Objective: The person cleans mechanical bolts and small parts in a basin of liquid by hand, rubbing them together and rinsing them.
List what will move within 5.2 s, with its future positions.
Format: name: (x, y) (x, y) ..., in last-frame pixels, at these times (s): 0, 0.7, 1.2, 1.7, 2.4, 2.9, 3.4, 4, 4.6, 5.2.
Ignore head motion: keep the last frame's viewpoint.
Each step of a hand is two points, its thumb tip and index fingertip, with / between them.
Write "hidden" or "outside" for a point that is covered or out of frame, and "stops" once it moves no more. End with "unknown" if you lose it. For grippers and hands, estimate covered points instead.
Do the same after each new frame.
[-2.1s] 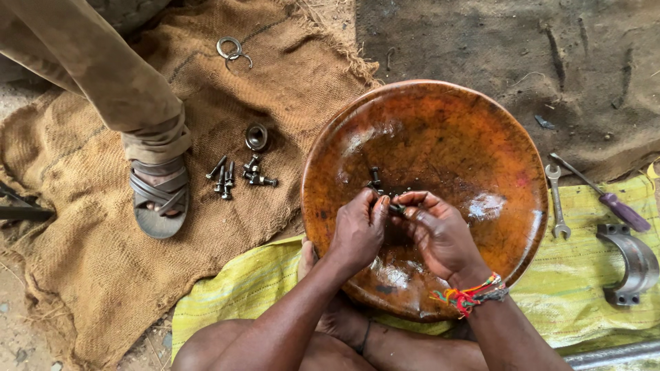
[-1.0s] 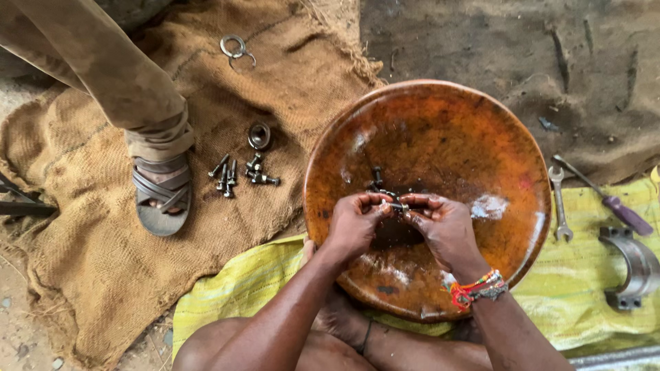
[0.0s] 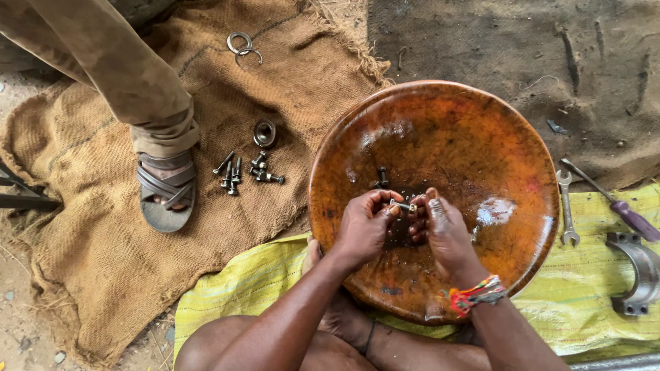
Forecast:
steel bolt with nut: (402, 205) (403, 205) (404, 207) (410, 207) (260, 168) stops
steel bolt with nut: hidden hidden hidden hidden hidden hidden (392, 213) (409, 207) (401, 203) (402, 208)
small dark rag: hidden (422, 198) (422, 198) (422, 198) (422, 198) (404, 211) (404, 216) (425, 189) (416, 184) (420, 188)
left hand: (392, 212)/(402, 204) (394, 208)/(402, 203) (396, 211)/(405, 204) (396, 219)/(407, 206) (367, 190)/(369, 182) (366, 209)/(371, 203) (370, 204)/(369, 207) (412, 214)/(411, 201) (394, 214)/(405, 202) (401, 215)/(401, 202)
right hand: (426, 204)/(413, 214) (424, 202)/(409, 225) (427, 203)/(415, 221) (423, 206)/(417, 221) (399, 229)/(408, 199) (409, 235)/(406, 211) (407, 242)/(405, 214) (428, 206)/(423, 208) (420, 202)/(413, 198) (429, 193)/(417, 196)

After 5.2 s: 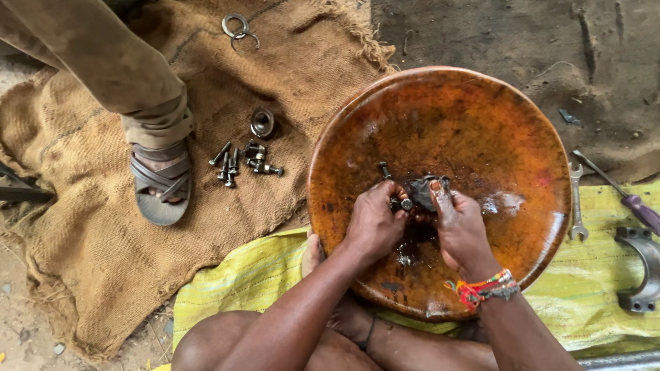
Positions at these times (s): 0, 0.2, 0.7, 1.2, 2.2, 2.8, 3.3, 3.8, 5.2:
steel bolt with nut: (402, 204) (396, 204) (381, 186) (404, 210) (397, 198) (407, 203) (410, 190) (417, 199) (405, 203)
small dark rag: (424, 192) (411, 202) (402, 201) (416, 199) (411, 209) (422, 213) (417, 212) (415, 217) (411, 223)
left hand: (402, 212)/(402, 199) (397, 210)/(401, 200) (373, 193)/(382, 180) (400, 218)/(411, 206) (394, 198)/(398, 191) (399, 198)/(393, 211) (382, 202)/(394, 192) (402, 191)/(401, 206) (395, 203)/(394, 194)
right hand: (431, 190)/(418, 192) (411, 211)/(407, 205) (416, 221)/(397, 204) (420, 201)/(416, 190) (410, 213)/(407, 200) (415, 217)/(413, 207) (429, 207)/(430, 201) (425, 198)/(419, 207) (416, 206)/(409, 195)

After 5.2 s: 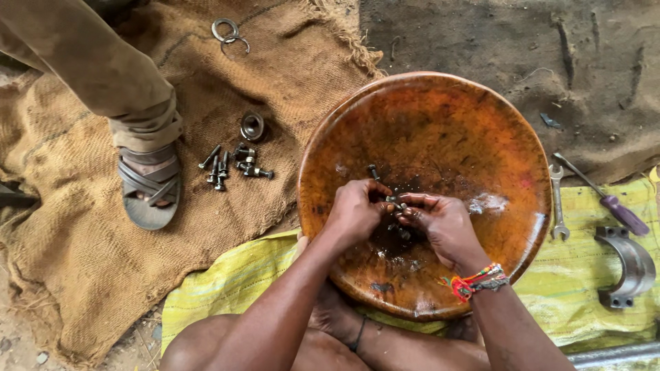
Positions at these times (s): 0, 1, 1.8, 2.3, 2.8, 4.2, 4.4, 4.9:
steel bolt with nut: (397, 205) (399, 208) (392, 189) (404, 195) (407, 195) (410, 198) (411, 198) (414, 195)
small dark rag: (403, 225) (403, 225) (445, 192) (447, 187) (449, 181) stops
left hand: (388, 205)/(387, 196) (395, 211)/(394, 204) (391, 195)/(386, 190) (401, 201)/(397, 191) (402, 197)/(397, 192) (408, 202)/(403, 197) (410, 203)/(405, 199) (403, 194)/(402, 194)
right hand: (408, 209)/(401, 197) (407, 217)/(405, 203) (471, 199)/(464, 186) (458, 192)/(447, 179) (426, 201)/(420, 191) (421, 204)/(419, 199) (420, 199)/(418, 199) (431, 201)/(424, 184)

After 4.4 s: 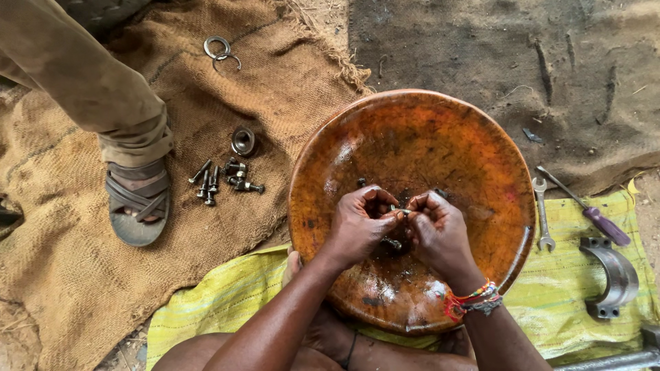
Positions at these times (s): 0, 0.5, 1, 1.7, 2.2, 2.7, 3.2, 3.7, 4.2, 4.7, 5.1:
left hand: (401, 215)/(395, 211) (394, 206)/(392, 206) (394, 204)/(394, 207) (399, 214)/(401, 209) (392, 202)/(402, 202) (393, 207)/(398, 211) (390, 201)/(392, 210) (394, 197)/(398, 207) (398, 199)/(398, 207) (392, 208)/(395, 205) (394, 205)/(400, 203)
right hand: (410, 211)/(409, 211) (420, 212)/(414, 197) (414, 216)/(409, 202) (416, 209)/(408, 213) (409, 217)/(405, 198) (416, 211)/(411, 203) (427, 207)/(427, 193) (419, 209)/(418, 203) (416, 212)/(415, 196) (416, 213)/(411, 201) (409, 216)/(410, 198)

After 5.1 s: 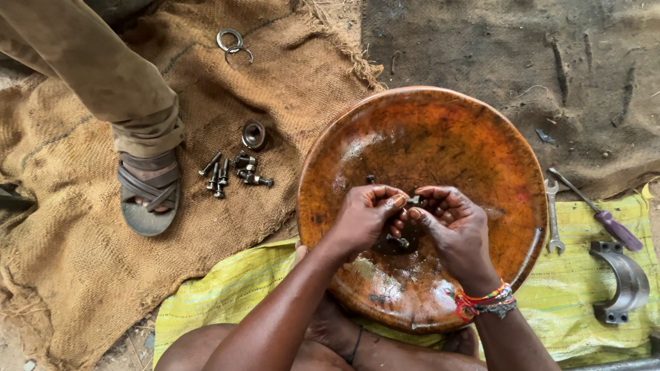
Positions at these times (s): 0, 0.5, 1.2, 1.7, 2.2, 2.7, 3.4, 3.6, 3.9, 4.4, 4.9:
left hand: (402, 202)/(408, 200) (399, 202)/(409, 214) (408, 208)/(408, 206) (396, 197)/(400, 203) (403, 199)/(404, 202) (402, 202)/(403, 201) (398, 199)/(401, 205) (396, 198)/(396, 216) (393, 199)/(396, 216) (393, 205)/(399, 209) (402, 206)/(404, 209)
right hand: (417, 213)/(419, 196) (417, 216)/(412, 200) (427, 210)/(420, 201) (436, 205)/(438, 193) (431, 209)/(425, 193) (428, 208)/(421, 195) (423, 213)/(422, 202) (421, 215)/(418, 205) (420, 218)/(419, 207) (426, 211)/(419, 199) (428, 205)/(419, 201)

